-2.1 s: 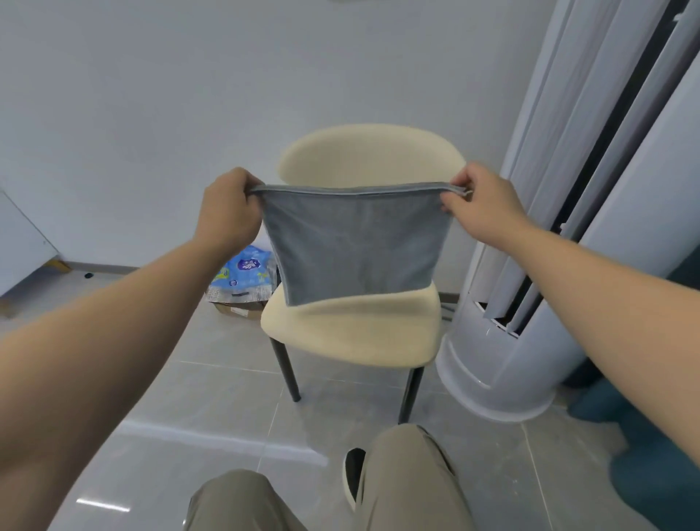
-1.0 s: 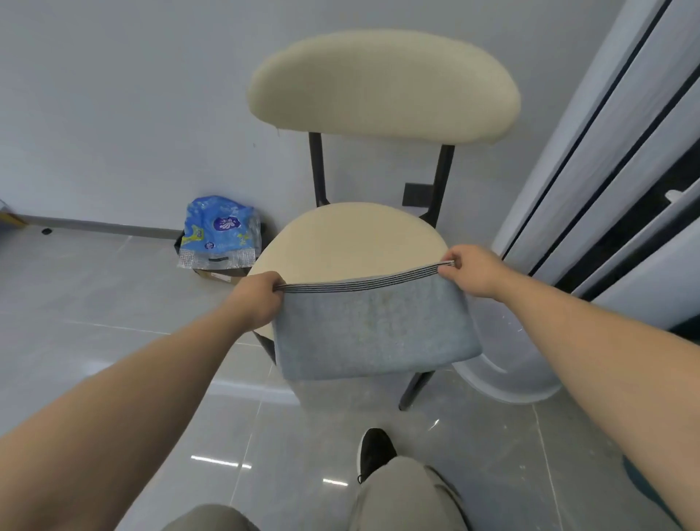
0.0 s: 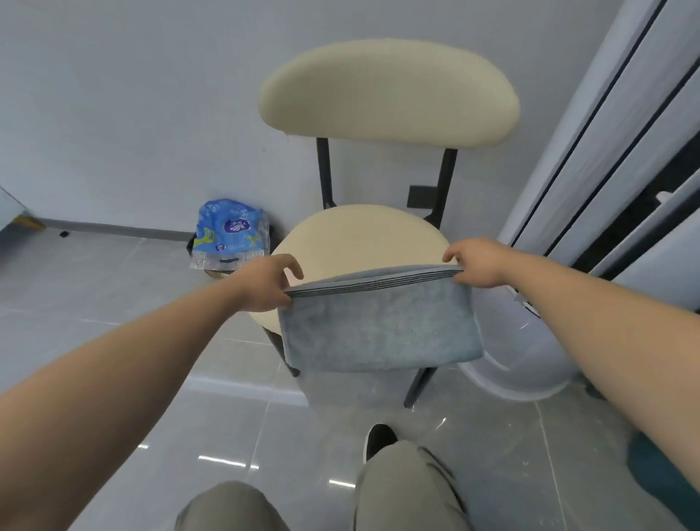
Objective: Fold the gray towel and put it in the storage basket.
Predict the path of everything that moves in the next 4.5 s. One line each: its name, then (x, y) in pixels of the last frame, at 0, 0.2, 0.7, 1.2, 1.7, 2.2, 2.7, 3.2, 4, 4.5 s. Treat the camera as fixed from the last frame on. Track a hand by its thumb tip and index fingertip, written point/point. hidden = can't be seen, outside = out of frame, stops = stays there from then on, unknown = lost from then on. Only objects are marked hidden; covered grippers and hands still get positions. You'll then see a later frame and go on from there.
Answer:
gray towel with striped edge: (380, 322) (376, 328) (381, 344) (379, 306) (374, 270) (380, 309) (381, 323) (390, 347) (365, 372) (367, 383)
left hand: (284, 302)/(297, 283) (267, 301)/(281, 297) (224, 312)/(233, 309) (266, 246)/(250, 261) (278, 289)/(286, 266) (303, 310)/(313, 299) (306, 318)/(317, 273) (376, 321)/(382, 239) (355, 334)/(417, 250) (393, 288)/(373, 286)
right hand: (458, 280)/(449, 268) (480, 295)/(481, 285) (520, 300)/(523, 289) (508, 269)/(503, 253) (468, 259)/(468, 270) (471, 316)/(447, 291) (453, 303)/(448, 270) (399, 314)/(387, 252) (403, 310)/(422, 245) (374, 307)/(399, 293)

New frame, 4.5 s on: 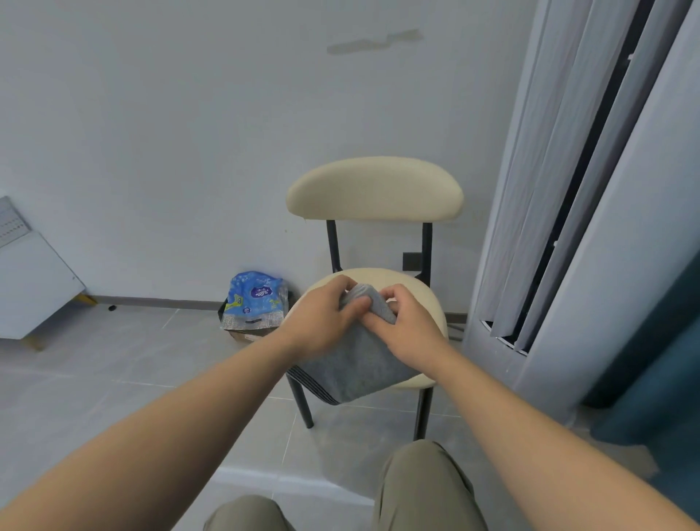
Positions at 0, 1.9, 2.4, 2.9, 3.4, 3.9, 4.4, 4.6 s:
gray towel with striped edge: (357, 357) (322, 302) (323, 307) (314, 320) (313, 313) (172, 194) outside outside
left hand: (368, 295)/(358, 298) (289, 267)/(270, 261) (289, 282)/(282, 272) (259, 267)/(255, 278) (283, 258)/(283, 266) (131, 170)/(140, 187) outside outside
right hand: (358, 308)/(374, 302) (340, 344)/(343, 327) (346, 348)/(355, 325) (361, 373)/(347, 362) (344, 293)/(328, 311) (213, 150)/(223, 194) outside outside

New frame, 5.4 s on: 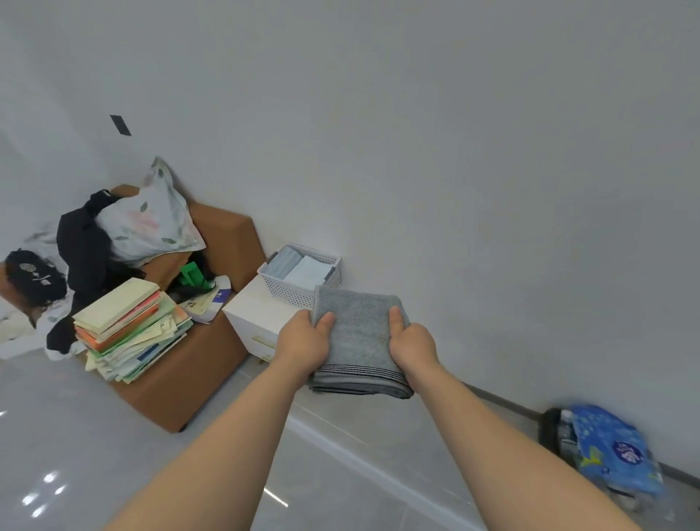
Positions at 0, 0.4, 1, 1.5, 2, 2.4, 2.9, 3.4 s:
gray towel with striped edge: (359, 338) (296, 285) (275, 240) (296, 245) (303, 260) stops
left hand: (328, 310)/(321, 321) (275, 260)/(271, 269) (260, 239)/(271, 234) (278, 254)/(293, 242) (286, 271)/(298, 254) (289, 272)/(304, 257) (287, 276)/(299, 258) (286, 273)/(290, 254)
right hand: (395, 307)/(391, 340) (326, 260)/(325, 289) (289, 244)/(292, 238) (300, 258)/(313, 245) (304, 278)/(319, 262) (308, 282)/(321, 263) (307, 278)/(316, 262) (299, 278)/(303, 264)

